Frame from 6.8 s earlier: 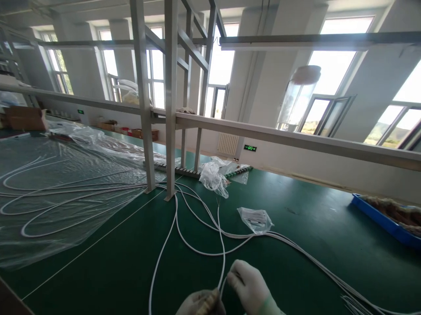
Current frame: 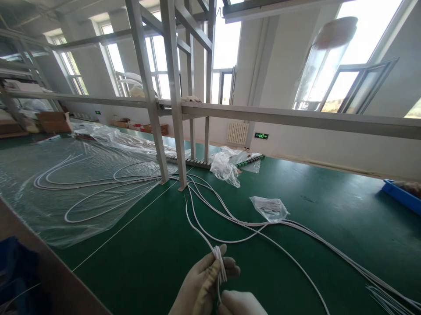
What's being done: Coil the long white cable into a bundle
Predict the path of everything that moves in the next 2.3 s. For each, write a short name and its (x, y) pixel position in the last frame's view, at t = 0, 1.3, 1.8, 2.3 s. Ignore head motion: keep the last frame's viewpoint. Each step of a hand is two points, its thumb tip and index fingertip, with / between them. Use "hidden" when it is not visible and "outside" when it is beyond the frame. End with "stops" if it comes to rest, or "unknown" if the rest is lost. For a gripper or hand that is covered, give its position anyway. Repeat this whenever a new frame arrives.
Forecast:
left hand: (219, 257)/(223, 251) (215, 261)/(229, 267) unknown

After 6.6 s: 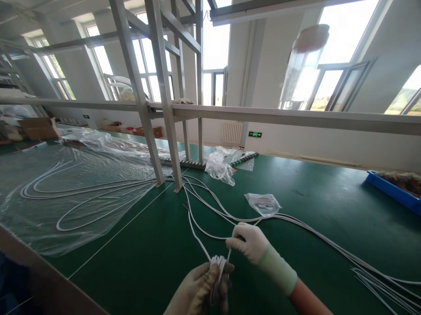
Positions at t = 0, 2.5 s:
long white cable: (219, 273) (230, 287)
left hand: (215, 260)/(229, 271) (228, 271)/(230, 273)
right hand: (226, 241)/(230, 246) (235, 284)/(238, 255)

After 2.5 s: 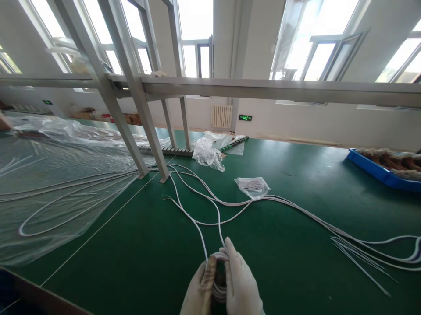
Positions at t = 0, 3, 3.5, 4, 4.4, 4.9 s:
long white cable: (219, 273) hidden (247, 288) (244, 290) (245, 299) (244, 301)
right hand: (225, 267)/(227, 240) (264, 277)/(260, 285) (256, 262)/(242, 261) (243, 268)/(235, 252) (247, 269)/(234, 261) (239, 279)/(229, 266)

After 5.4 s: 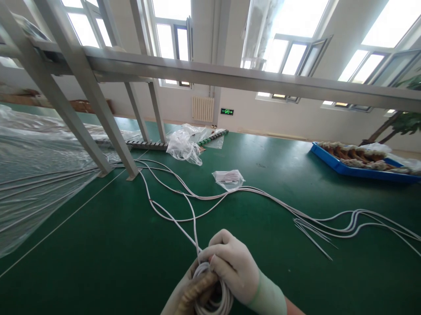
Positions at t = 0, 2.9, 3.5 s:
long white cable: (214, 289) (209, 288) (204, 276)
right hand: (211, 256)/(199, 260) (212, 274)/(215, 284) (216, 259)/(220, 270)

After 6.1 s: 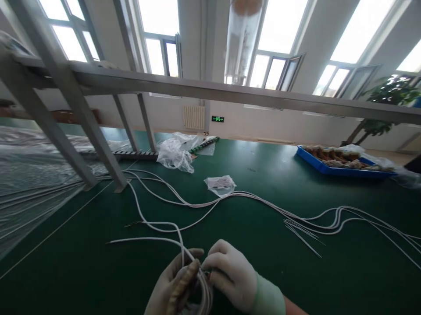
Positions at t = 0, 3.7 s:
long white cable: (199, 284) (206, 265)
right hand: (210, 276)/(203, 270) (215, 266)/(216, 269)

